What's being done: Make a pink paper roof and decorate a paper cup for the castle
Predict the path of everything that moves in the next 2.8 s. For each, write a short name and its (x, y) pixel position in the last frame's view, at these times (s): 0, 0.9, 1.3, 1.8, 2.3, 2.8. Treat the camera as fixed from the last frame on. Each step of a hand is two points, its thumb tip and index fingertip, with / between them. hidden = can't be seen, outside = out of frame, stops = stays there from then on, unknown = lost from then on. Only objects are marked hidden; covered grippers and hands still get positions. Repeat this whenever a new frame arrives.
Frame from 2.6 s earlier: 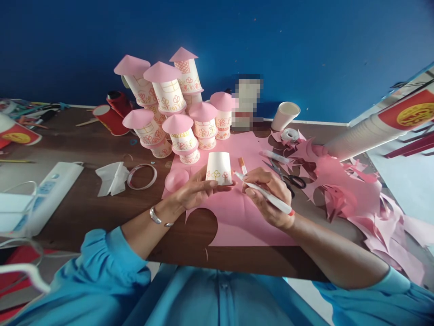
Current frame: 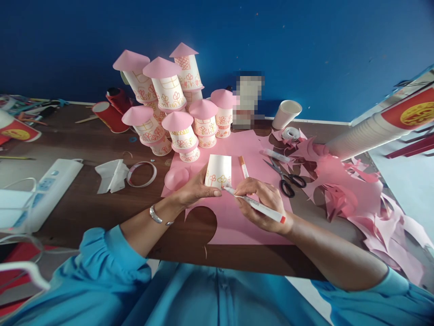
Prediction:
white marker with red end: (256, 205) (260, 205) (257, 207) (255, 205) (253, 205) (267, 190)
left hand: (224, 194)/(229, 168) (221, 192)/(226, 164) (227, 194)/(226, 160) (228, 196)/(226, 160) (231, 198)/(228, 164) (221, 191)/(221, 164)
right hand: (237, 199)/(236, 199) (240, 195)/(240, 198) (238, 197)/(238, 200) (236, 196)/(236, 198) (234, 198)/(234, 200) (249, 186)/(249, 178)

